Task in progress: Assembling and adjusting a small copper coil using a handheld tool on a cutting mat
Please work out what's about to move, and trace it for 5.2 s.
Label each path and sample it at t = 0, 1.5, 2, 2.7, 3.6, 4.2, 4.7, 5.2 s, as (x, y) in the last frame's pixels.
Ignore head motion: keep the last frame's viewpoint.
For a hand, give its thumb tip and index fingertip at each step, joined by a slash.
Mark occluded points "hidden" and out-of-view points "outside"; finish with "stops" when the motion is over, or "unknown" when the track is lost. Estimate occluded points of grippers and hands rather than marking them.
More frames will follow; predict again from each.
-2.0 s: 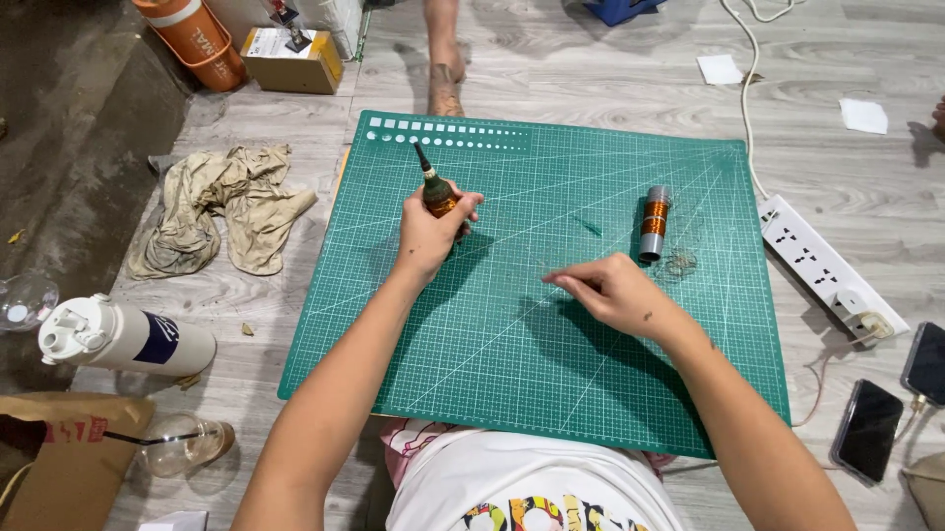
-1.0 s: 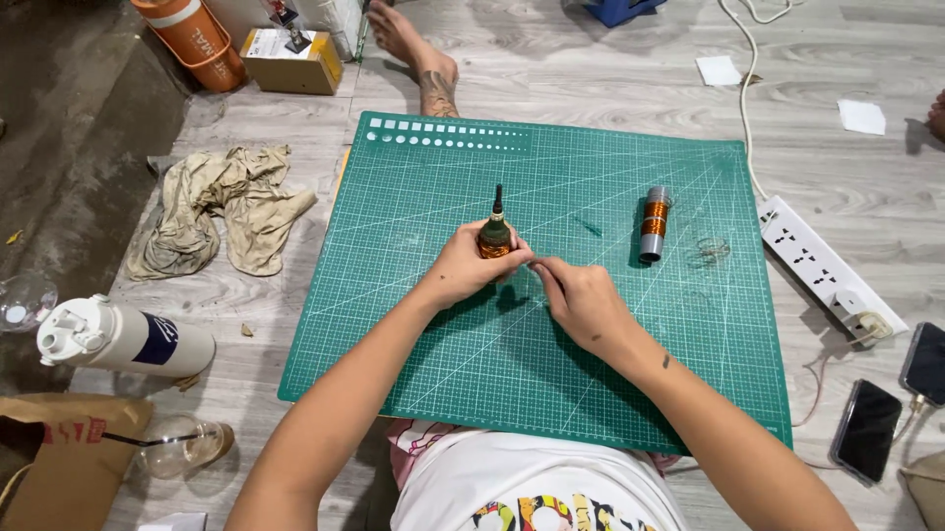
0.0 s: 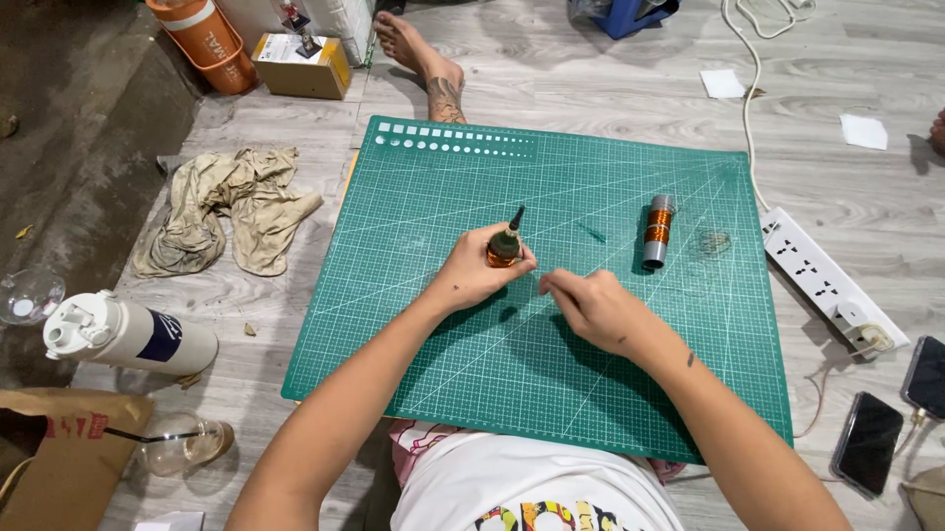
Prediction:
green nozzle bottle wound with copper wire: (505, 248) (589, 348) (565, 298) (566, 337) (548, 331) (478, 281) (474, 281) (464, 257)
gray tube with copper coil: (659, 230) (659, 230) (659, 230) (659, 230) (644, 213) (661, 214) (696, 232) (696, 232)
loose tangled thin copper wire: (712, 243) (700, 265) (686, 288) (659, 298) (598, 245) (598, 245) (598, 245) (622, 265)
left hand: (532, 268)/(523, 258) (552, 335)/(580, 311) (535, 304)/(555, 266) (560, 362)/(572, 332) (542, 350)/(554, 321) (472, 303)/(488, 267) (473, 306)/(484, 269) (464, 283)/(467, 246)
right hand: (552, 290)/(553, 296) (599, 305)/(592, 317) (563, 349)/(570, 366) (601, 342)/(570, 340) (645, 204)/(665, 203) (673, 208)/(653, 203) (622, 222)/(583, 191) (492, 304)/(478, 313)

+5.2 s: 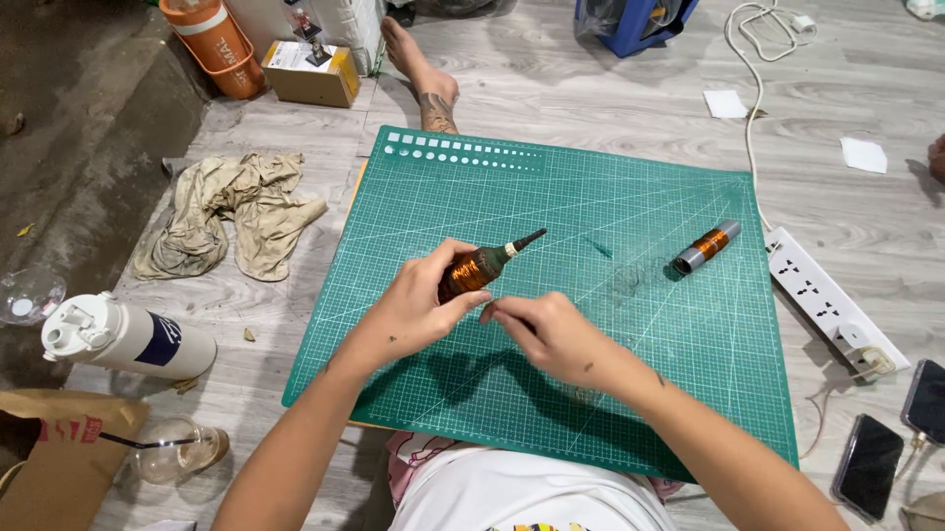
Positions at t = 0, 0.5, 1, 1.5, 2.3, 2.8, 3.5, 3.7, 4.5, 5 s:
green nozzle bottle wound with copper wire: (475, 270) (514, 346) (504, 305) (532, 350) (520, 321) (533, 365) (519, 339) (527, 261) (550, 320) (517, 228)
loose tangled thin copper wire: (632, 280) (642, 297) (652, 313) (659, 297) (657, 309) (677, 313) hidden hidden (675, 332) (678, 310)
left hand: (476, 296)/(479, 258) (494, 361)/(508, 327) (496, 332)/(506, 284) (519, 374)/(523, 331) (504, 350)/(508, 308) (513, 388)/(529, 343) (513, 362)/(520, 316) (514, 291)/(521, 252) (543, 350)/(551, 306) (528, 251)/(525, 227)
right hand: (502, 318)/(487, 327) (539, 313)/(525, 325) (529, 367)/(511, 371) (553, 307)/(535, 315) (556, 352)/(536, 351) (551, 305)/(528, 304) (540, 315)/(518, 313) (542, 304)/(536, 326) (580, 276)/(582, 298) (553, 297)/(561, 310)

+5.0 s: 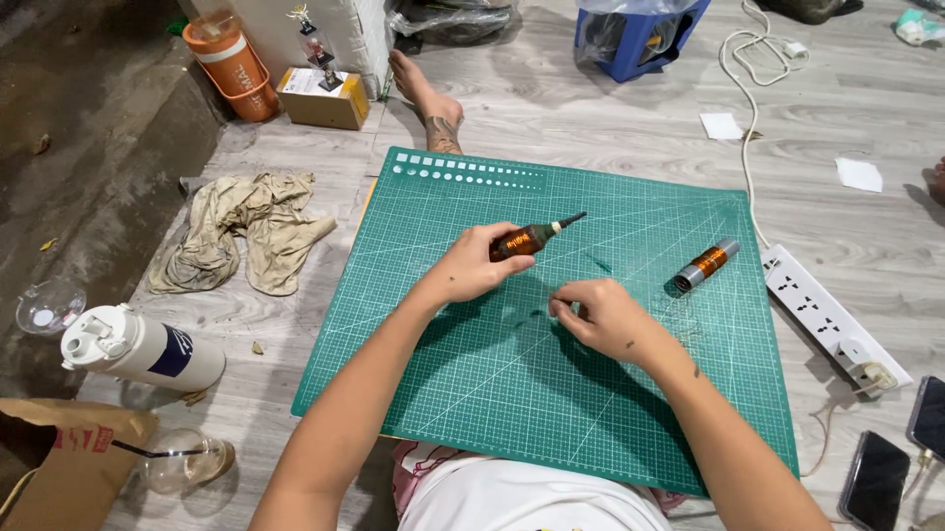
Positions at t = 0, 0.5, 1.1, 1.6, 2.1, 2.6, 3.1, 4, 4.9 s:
green nozzle bottle wound with copper wire: (521, 242) (567, 313) (556, 283) (511, 231) (502, 222) (525, 239) (517, 231) (522, 237) (514, 236)
loose tangled thin copper wire: (676, 322) (668, 335) (657, 351) (551, 246) (546, 252) (556, 251) (554, 240) (558, 250) (555, 248)
left hand: (532, 264)/(528, 241) (555, 331)/(565, 291) (577, 309)/(563, 275) (538, 247)/(521, 230) (531, 231)/(509, 220) (548, 252)/(535, 243) (542, 242)/(529, 238) (547, 248)/(544, 242) (545, 246)/(539, 239)
right hand: (555, 307)/(563, 320) (586, 298)/(581, 309) (582, 287)/(570, 277) (588, 279)/(570, 275) (566, 289)/(545, 277) (548, 300)/(538, 300) (603, 264)/(597, 255) (565, 278)/(560, 273) (560, 290)/(556, 286)

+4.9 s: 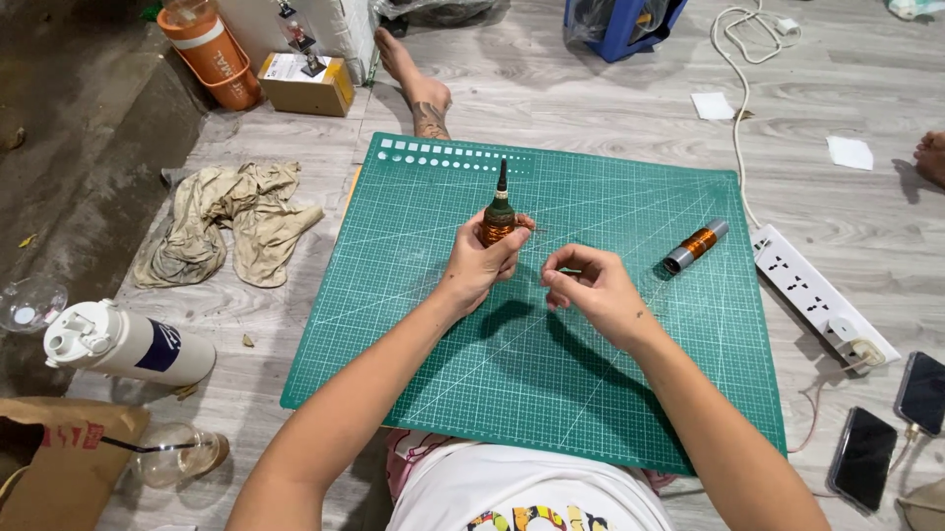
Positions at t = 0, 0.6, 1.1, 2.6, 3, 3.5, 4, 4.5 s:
green nozzle bottle wound with copper wire: (498, 221) (504, 230) (501, 224) (501, 224) (502, 226) (494, 227) (483, 218) (475, 213)
left hand: (529, 231)/(524, 223) (542, 238)/(527, 227) (537, 231)/(537, 228) (535, 234)/(531, 231) (537, 233)/(532, 230) (531, 237)/(517, 227) (523, 227)/(508, 220) (511, 223)/(497, 215)
right hand: (545, 276)/(541, 271) (539, 281)/(536, 275) (534, 274)/(533, 273) (575, 245)/(566, 240) (581, 239)/(572, 235) (568, 252)/(563, 246) (582, 249)/(578, 246) (613, 232)/(609, 230)

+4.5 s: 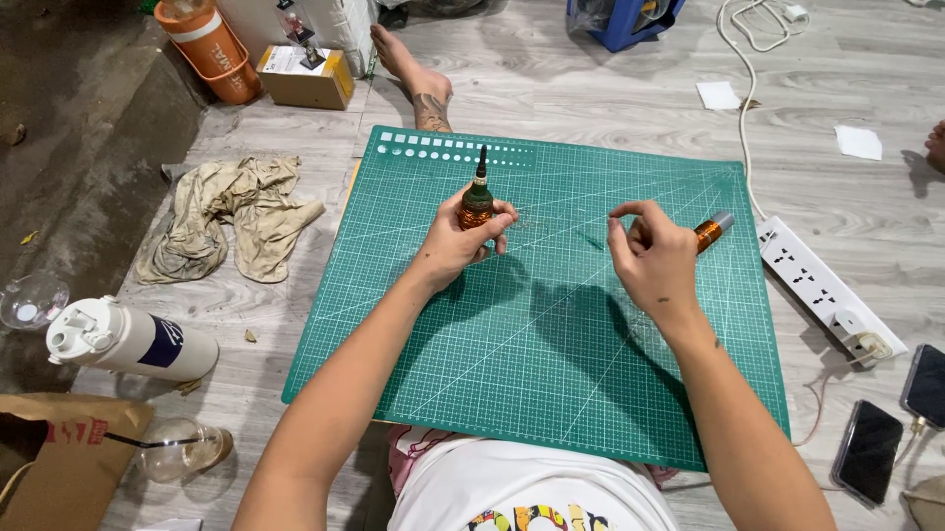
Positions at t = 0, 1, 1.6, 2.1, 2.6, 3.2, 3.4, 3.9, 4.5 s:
green nozzle bottle wound with copper wire: (475, 207) (494, 217) (485, 210) (522, 246) (531, 255) (503, 234) (502, 234) (507, 240) (509, 239)
loose tangled thin copper wire: (532, 220) (543, 237) (543, 232) (545, 261) (564, 259) (547, 239) (548, 245) (554, 242) (559, 238)
left hand: (512, 216)/(498, 209) (528, 234)/(516, 222) (518, 224)/(511, 216) (544, 267)/(535, 250) (553, 271)/(541, 254) (537, 235)/(521, 228) (536, 236)/(523, 228) (544, 247)/(528, 236) (541, 245)/(528, 235)
right hand: (617, 225)/(612, 222) (570, 239)/(564, 238) (614, 223)/(611, 227) (543, 269)/(551, 246) (570, 247)/(577, 249) (550, 273)/(572, 236) (565, 247)/(566, 248) (583, 232)/(589, 232) (599, 222)/(594, 219)

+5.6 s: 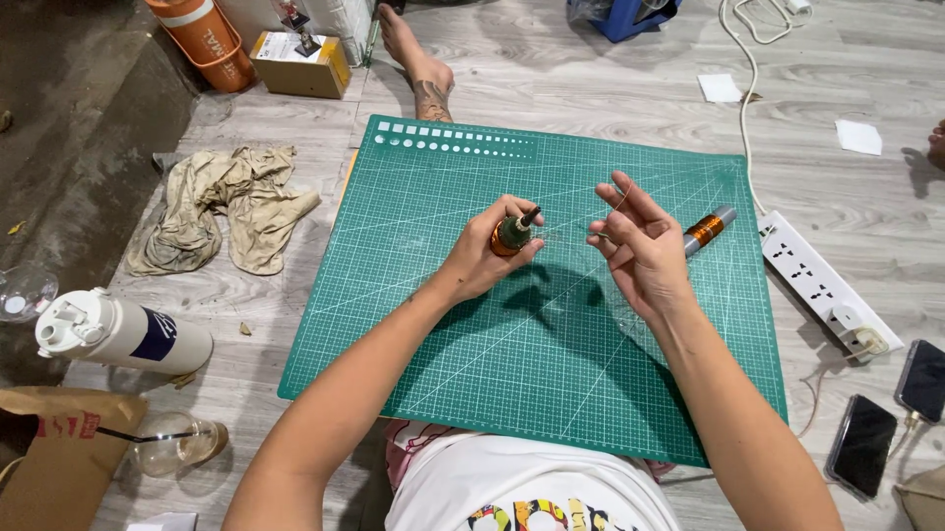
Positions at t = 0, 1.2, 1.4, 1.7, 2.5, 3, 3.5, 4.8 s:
loose tangled thin copper wire: (561, 235) (545, 224) (548, 224) (568, 225) (579, 226) (548, 238) (557, 243) (542, 238)
left hand: (544, 245)/(526, 233) (536, 231)/(524, 224) (536, 233)/(523, 226) (535, 249)/(526, 234) (518, 244)/(515, 226) (547, 245)/(530, 232) (554, 256)/(541, 241) (538, 236)/(535, 231)
right hand: (610, 218)/(616, 176) (574, 235)/(561, 235) (577, 235)/(563, 234) (591, 223)/(584, 224) (614, 219)/(631, 218) (561, 262)/(551, 230) (567, 244)/(561, 245) (555, 253)/(546, 235)

